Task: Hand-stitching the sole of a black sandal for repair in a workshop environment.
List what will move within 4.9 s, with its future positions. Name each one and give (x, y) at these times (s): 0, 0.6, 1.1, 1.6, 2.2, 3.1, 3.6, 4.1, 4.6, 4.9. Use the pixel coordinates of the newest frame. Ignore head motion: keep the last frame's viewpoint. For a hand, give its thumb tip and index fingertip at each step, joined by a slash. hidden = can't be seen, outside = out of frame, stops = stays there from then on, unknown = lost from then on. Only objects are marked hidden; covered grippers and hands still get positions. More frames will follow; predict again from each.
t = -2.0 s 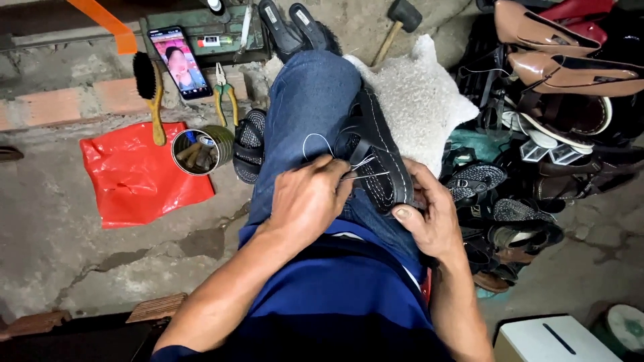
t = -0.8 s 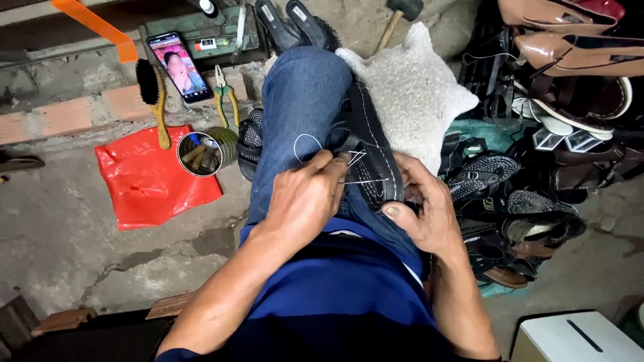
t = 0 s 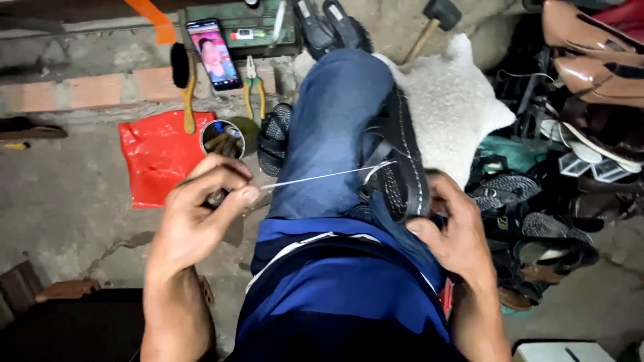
black sandal with white stitching: (396, 156) (392, 159) (395, 156) (412, 153) (426, 153) (432, 151) (429, 153) (415, 151) (393, 150) (395, 151)
stitching awl: (221, 196) (337, 180) (351, 201) (376, 206) hidden hidden hidden hidden hidden hidden
white thread: (322, 176) (367, 173) (327, 172) (340, 179) (403, 187) hidden hidden hidden (387, 162) (387, 163)
left hand: (255, 192)/(248, 200) (359, 183)/(341, 169) (365, 204)/(388, 187) (389, 199)/(414, 184) (369, 199)/(386, 175) (387, 193)/(415, 164) (387, 174)/(423, 163) (384, 174)/(413, 156) (368, 161)/(365, 146) (365, 165)/(386, 113)
right hand: (409, 224)/(410, 189) (423, 182)/(447, 153) (516, 215)/(488, 240) (436, 206)/(438, 198) (483, 183)/(485, 211) (487, 187)/(482, 213) (435, 197)/(447, 189) (417, 214)/(435, 180) (457, 169)/(471, 151) (429, 188)/(429, 175)

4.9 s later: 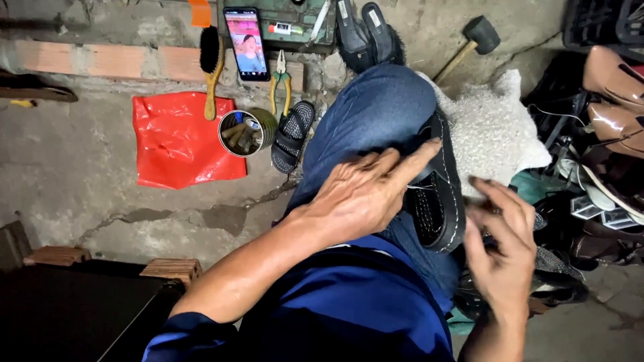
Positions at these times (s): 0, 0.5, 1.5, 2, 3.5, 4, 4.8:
black sandal with white stitching: (436, 181) (433, 183) (422, 179) (420, 182) (469, 192) stops
stitching awl: hidden hidden (361, 182) (350, 194) (279, 93) (279, 90) (285, 90)
white thread: (419, 187) (411, 187) (396, 186) (393, 188) (402, 182) stops
left hand: (400, 189)/(434, 143) (417, 193)/(438, 152) (413, 210)/(377, 130) (374, 200)/(359, 175) (279, 105)/(250, 63) (279, 104)/(248, 57) (282, 100)/(252, 56)
right hand: (462, 220)/(462, 207) (459, 202)/(454, 188) (450, 215)/(468, 188) (462, 235)/(450, 234) (519, 250)/(525, 213) stops

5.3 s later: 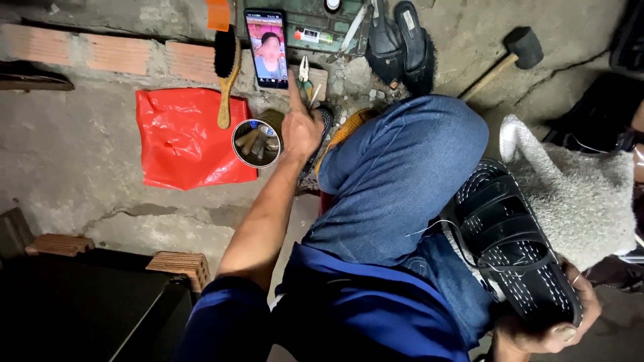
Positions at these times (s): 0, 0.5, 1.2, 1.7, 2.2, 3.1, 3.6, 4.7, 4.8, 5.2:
black sandal with white stitching: (511, 243) (517, 243) (518, 259) (529, 267) (529, 267) (529, 267) (529, 267) (529, 267) (529, 267) (525, 264)
stitching awl: (313, 101) (334, 90) (351, 58) (391, 182) hidden hidden (414, 198) (327, 96) (331, 81) (336, 69)
slim silver knife: (353, 28) (353, 28) (363, 35) (463, 178) (433, 238) (431, 211) (425, 212) (351, 73) (352, 52) (355, 39)
left hand: (312, 116)/(284, 73) (333, 96)/(333, 90) (348, 59)/(346, 59) (422, 184)/(430, 165) (412, 226)/(420, 213) (404, 245)/(419, 228) (403, 222)/(420, 203) (340, 89)/(339, 108) (343, 71)/(343, 90) (352, 57)/(344, 61)
right hand: (568, 326)/(568, 277) (587, 332)/(581, 277) (610, 322)/(601, 291) outside (437, 255)/(450, 242) (436, 229)/(446, 226) (431, 226)/(440, 220) (610, 351)/(642, 335) outside (604, 345)/(615, 307)

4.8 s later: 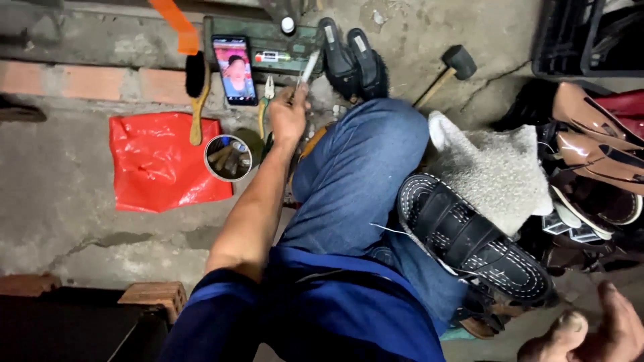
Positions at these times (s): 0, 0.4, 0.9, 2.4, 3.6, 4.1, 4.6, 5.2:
black sandal with white stitching: (469, 237) (470, 233) (487, 227) (473, 226) (461, 225) (446, 218) (449, 218) (440, 221)
stitching awl: (294, 95) (297, 84) hidden (431, 249) (430, 267) (435, 251) (425, 235) (344, 274)
white thread: (399, 232) (399, 232) (399, 232) (422, 220) (430, 228) (421, 217) (419, 212) (401, 237)
slim silver knife: (309, 67) (310, 57) stops
left hand: (303, 85)/(306, 102) (311, 73)/(305, 77) (296, 139)/(298, 125) (451, 240)/(455, 239) (453, 273)/(458, 276) (439, 246)/(419, 247) (427, 232)/(420, 225) (382, 285)/(373, 286)
right hand: (581, 315)/(612, 289) (546, 300)/(554, 268) (525, 272)/(518, 266) (477, 276)/(497, 257) (449, 289)/(498, 223) (430, 285)/(473, 223) (430, 280)/(467, 228) (426, 281)/(448, 235)

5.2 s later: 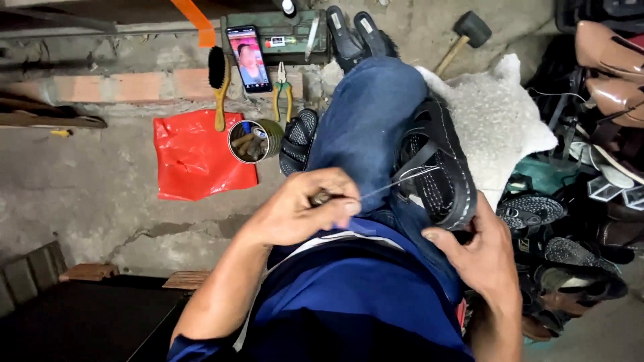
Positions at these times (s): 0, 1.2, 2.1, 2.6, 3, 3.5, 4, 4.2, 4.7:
black sandal with white stitching: (437, 166) (414, 163) (451, 162) (461, 162) (465, 160) (466, 160) (461, 167) (460, 166) (417, 162)
stitching awl: (322, 198) (365, 203) (413, 208) hidden hidden hidden hidden hidden hidden
white thread: (394, 182) (398, 181) (436, 187) (458, 191) hidden hidden hidden hidden hidden
left hand: (358, 207)/(353, 213) (377, 199)/(392, 191) (426, 214)/(446, 213) (409, 224)/(446, 194) (416, 213)/(447, 184) (419, 215)/(451, 184) (428, 190)/(456, 183) (446, 197)/(464, 191) (395, 174)/(391, 166)
right hand: (425, 229)/(450, 184) (456, 189)/(454, 202) (485, 228)/(479, 224) (516, 213)/(505, 227) (517, 214)/(504, 227) (518, 215)/(504, 226) (458, 213)/(474, 206) (460, 216)/(483, 211) (510, 188)/(534, 186)

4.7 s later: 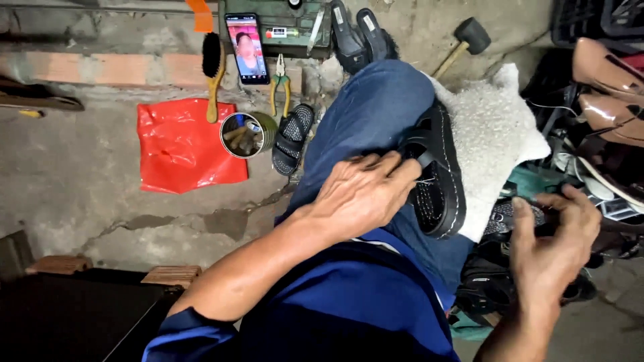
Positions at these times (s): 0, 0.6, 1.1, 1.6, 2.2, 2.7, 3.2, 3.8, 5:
black sandal with white stitching: (435, 171) (437, 170) (432, 170) (425, 169) (433, 172) (454, 173) (448, 172) (432, 173) (472, 175)
stitching awl: hidden hidden hidden (356, 184) (370, 201) (431, 208) (364, 212) (386, 196) hidden
white thread: hidden hidden hidden (397, 181) (413, 187) (444, 184) (430, 193) (393, 180) (463, 206)
left hand: (411, 181)/(408, 173) (430, 187)/(416, 182) (427, 193)/(411, 169) (378, 190)/(339, 193) (392, 204)/(368, 214) (426, 196)/(421, 203) (387, 224)/(393, 223) (407, 200)/(394, 149) (412, 228)/(443, 198)
right hand: (518, 200)/(542, 200) (479, 223)/(476, 211) (456, 211)/(465, 179) (455, 223)/(447, 218) (424, 231)/(475, 179) (450, 234)/(468, 191) (437, 241)/(461, 195) (445, 205)/(459, 182) (514, 238)/(508, 255)

